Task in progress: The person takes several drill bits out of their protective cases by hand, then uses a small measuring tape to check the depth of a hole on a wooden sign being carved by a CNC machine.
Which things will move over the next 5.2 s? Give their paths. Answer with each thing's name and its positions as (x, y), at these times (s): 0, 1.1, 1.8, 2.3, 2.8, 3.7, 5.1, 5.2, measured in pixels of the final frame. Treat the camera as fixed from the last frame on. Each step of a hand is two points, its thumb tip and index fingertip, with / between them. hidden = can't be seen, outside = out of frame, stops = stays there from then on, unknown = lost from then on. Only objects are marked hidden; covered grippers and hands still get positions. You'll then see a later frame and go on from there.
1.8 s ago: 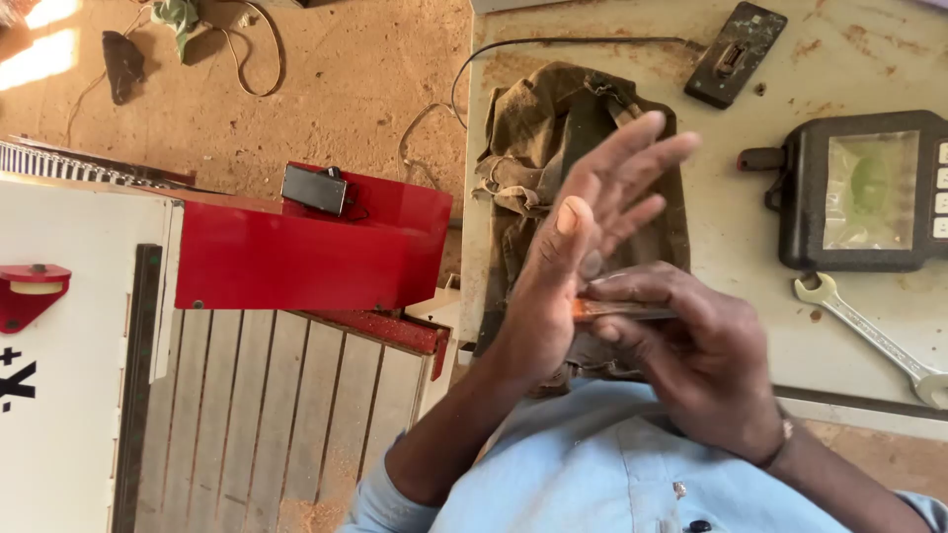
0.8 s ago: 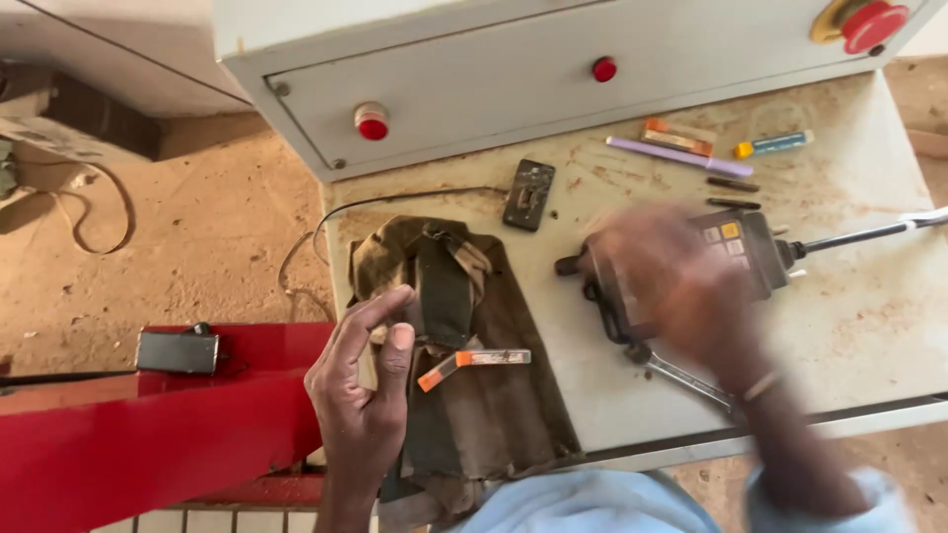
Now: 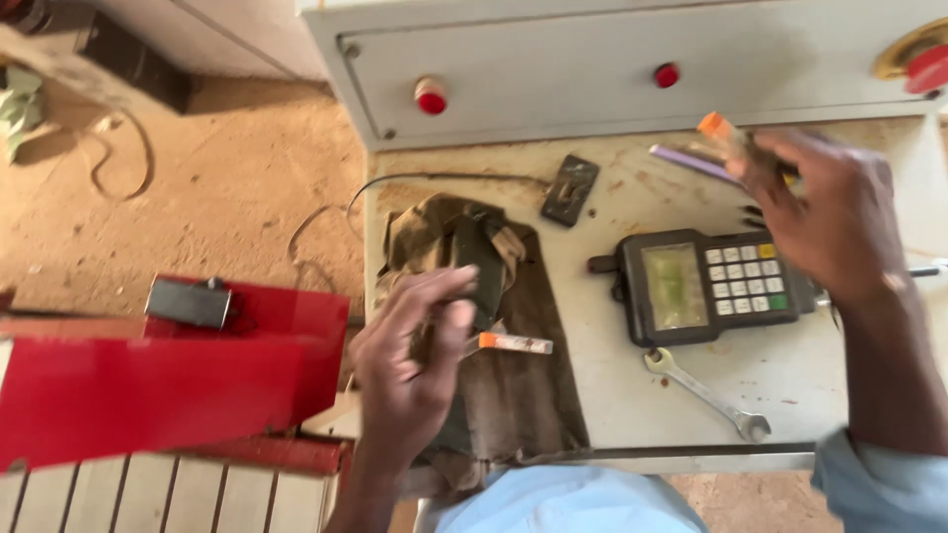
clear drill bit case with orange cap: (736, 144) (541, 364) (547, 350) (526, 340) (532, 345) (528, 372) (537, 378) (543, 359)
left hand: (464, 305)/(469, 271) (511, 369)/(513, 347) (504, 353)/(504, 332) (469, 341)/(472, 319) (468, 354)/(471, 331) (492, 387)/(493, 360) (508, 392)/(509, 358) (502, 368)/(497, 329)
right hand: (727, 172)/(741, 150) (572, 382)/(561, 357) (586, 360)/(563, 347) (575, 350)/(544, 334) (570, 355)/(545, 332) (561, 388)/(542, 360) (564, 393)/(549, 367) (562, 381)/(555, 355)

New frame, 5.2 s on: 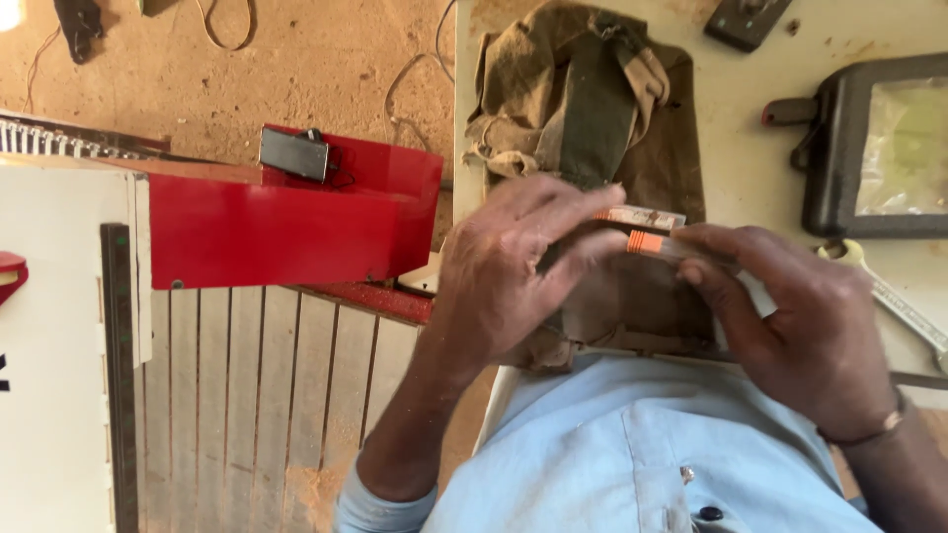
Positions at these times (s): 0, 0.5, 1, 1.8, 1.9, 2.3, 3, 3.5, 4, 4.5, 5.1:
clear drill bit case with orange cap: (644, 216) (631, 194) (646, 231) (662, 261) (653, 266) stops
clear drill bit case with orange cap: (670, 247) (664, 253) (654, 256) (667, 281) (702, 288) (696, 323) (676, 337) (721, 329) (724, 286) stops
left hand: (611, 252)/(612, 204) (603, 217)/(597, 195) (613, 232)/(616, 215) (631, 280)/(630, 239) (626, 289)/(625, 251) (667, 349)/(664, 306) (649, 343)/(652, 318) (599, 314)/(606, 297) (564, 275)/(563, 242) (561, 274)/(563, 248) (559, 269)/(558, 239)
right hand: (689, 277)/(685, 243) (723, 269)/(676, 236) (707, 265)/(662, 231) (702, 303)/(692, 261) (728, 312)/(732, 254) (723, 351)/(709, 310) (707, 361)/(691, 324) (732, 337)/(705, 309) (729, 298)/(707, 278) stops

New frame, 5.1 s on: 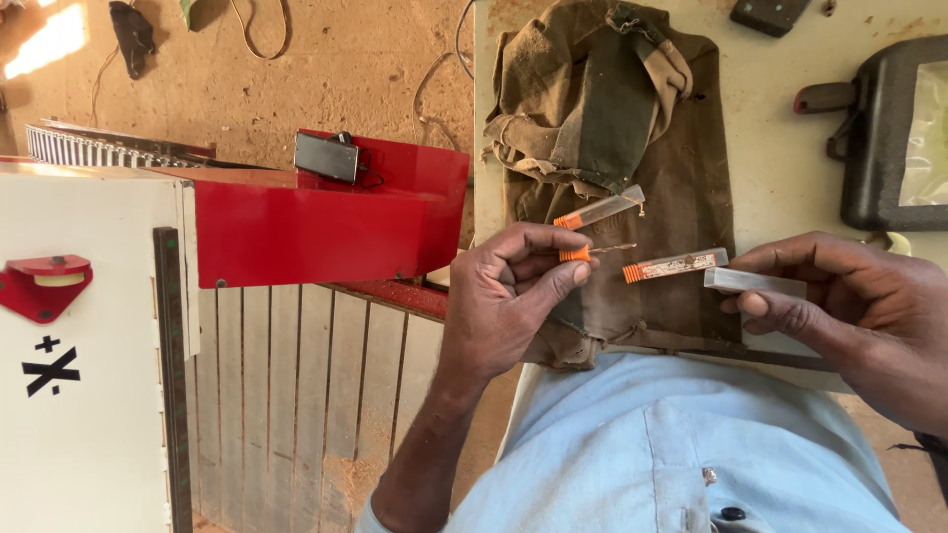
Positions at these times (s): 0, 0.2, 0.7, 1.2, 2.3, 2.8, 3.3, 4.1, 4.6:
clear drill bit case with orange cap: (755, 283) (754, 281) (753, 279) (755, 277) (705, 287) (715, 285) (702, 273) (722, 278) (713, 279)
left hand: (579, 267)/(579, 238) (579, 266)/(580, 236) (568, 253)/(578, 235) (555, 243)/(575, 240) (635, 276)/(650, 255) (649, 270)/(656, 266) (646, 270)/(664, 246) (653, 264)/(671, 254) (646, 265)/(662, 254)
right hand: (757, 301)/(736, 270) (755, 301)/(737, 271) (754, 298)/(738, 268) (755, 292)/(739, 267) (709, 315)/(704, 272) (712, 309)/(709, 265) (730, 286)/(701, 258) (836, 227)/(709, 257) (823, 233)/(702, 261)

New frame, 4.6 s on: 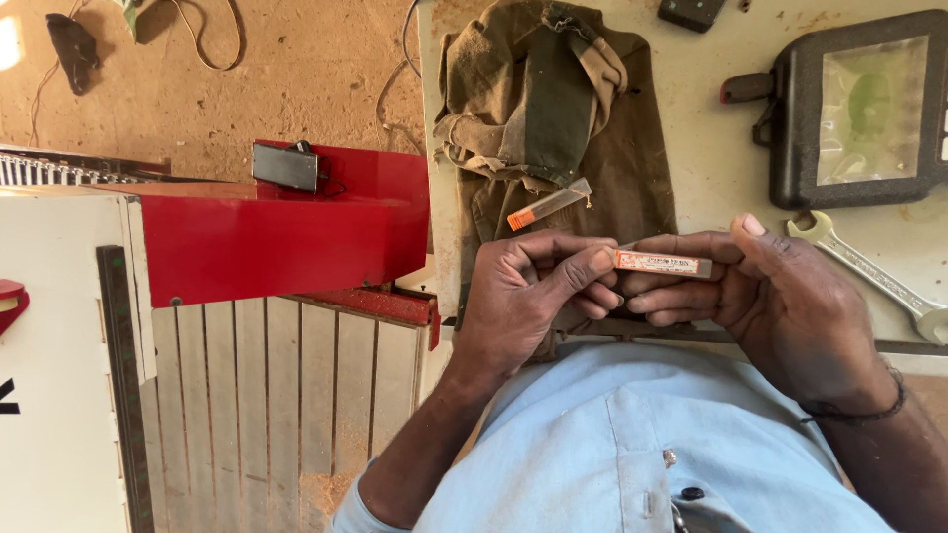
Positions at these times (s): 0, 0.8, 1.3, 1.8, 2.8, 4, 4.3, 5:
clear drill bit case with orange cap: (550, 204) (546, 214) (559, 211) (633, 259) (691, 237) (680, 236) stops
clear drill bit case with orange cap: (661, 264) outside hidden hidden hidden hidden hidden hidden
left hand: (597, 254)/(613, 243) (538, 246)/(517, 214) (529, 249)/(516, 222) (584, 273)/(591, 239) (513, 259)/(508, 235) (491, 233)/(496, 255) (489, 230)/(498, 256) (503, 240)/(516, 244)
right hand: (755, 213)/(652, 248) outside (693, 90)/(695, 21) (647, 277)/(634, 246) (704, 254)/(690, 247) (693, 252)/(674, 249) (693, 252)/(674, 249) (690, 260)/(671, 251)

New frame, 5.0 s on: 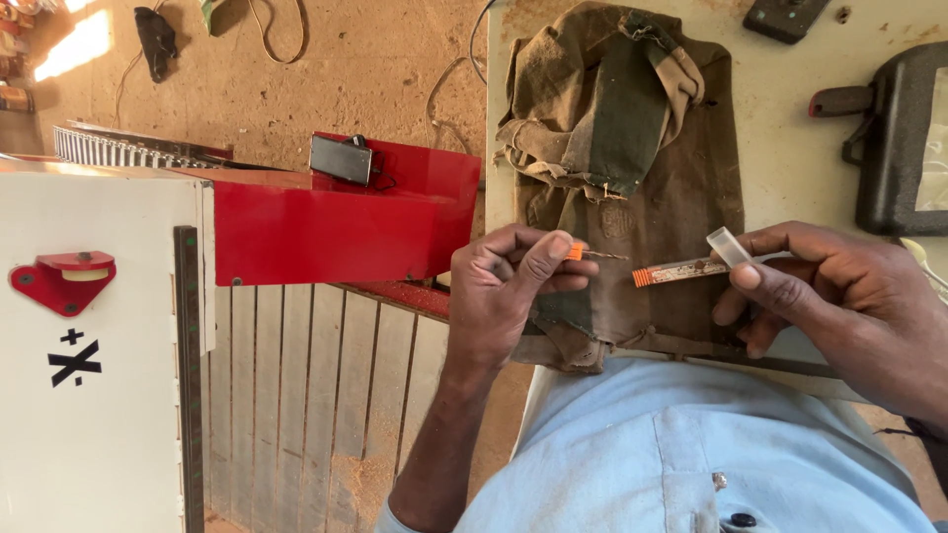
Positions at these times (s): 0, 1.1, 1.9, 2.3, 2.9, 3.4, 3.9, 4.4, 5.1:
clear drill bit case with orange cap: (683, 269) (683, 269) (683, 269) (683, 269) (683, 269) (683, 269) (683, 269) (706, 291) (797, 257)
clear drill bit case with orange cap: (733, 253) (729, 255) (723, 268) (724, 266) (718, 290) (701, 294) (645, 205) (656, 198) (656, 198)
left hand: (557, 241)/(569, 245) (568, 250)/(575, 219) (567, 255)/(569, 214) (564, 249)/(565, 213) (627, 289)/(638, 246) (659, 302)/(673, 270) (603, 230)/(594, 190) (657, 311)/(659, 268) (577, 254)/(585, 227)
right hand: (750, 274)/(728, 264) (745, 279)/(726, 267) (742, 292)/(720, 266) (733, 293)/(717, 267) (710, 318)/(705, 288) (727, 317)/(705, 287) (705, 287)/(713, 230) (714, 313)/(708, 277) (806, 262)/(786, 250)

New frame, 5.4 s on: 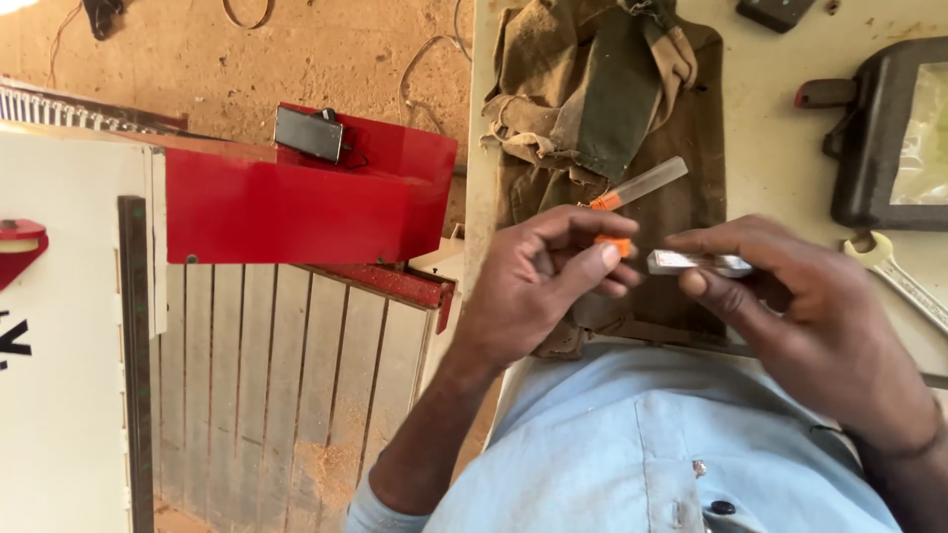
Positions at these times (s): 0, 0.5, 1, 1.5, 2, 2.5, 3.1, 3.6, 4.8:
clear drill bit case with orange cap: (698, 264) (750, 254) (735, 324) (718, 289) (766, 300) (771, 304) (726, 276) (749, 226) (724, 238)
thin metal drill bit: hidden (625, 266) (630, 245) (641, 264) (661, 258) (670, 265) (654, 226) (615, 213) (637, 240)
left hand: (608, 250)/(626, 228) (596, 236)/(640, 226) (607, 249)/(624, 204) (617, 260)/(637, 219) (604, 257)/(632, 230) (620, 268)/(648, 241) (605, 262)/(622, 227) (568, 232)/(590, 219) (593, 264)/(608, 227)
right hand: (694, 291)/(681, 248) (722, 271)/(738, 237) (719, 300)/(726, 306) (664, 283)/(654, 241) (703, 269)/(709, 257) (703, 276)/(719, 271) (716, 244)/(704, 231) (759, 236)/(740, 212) (728, 257)/(709, 229)

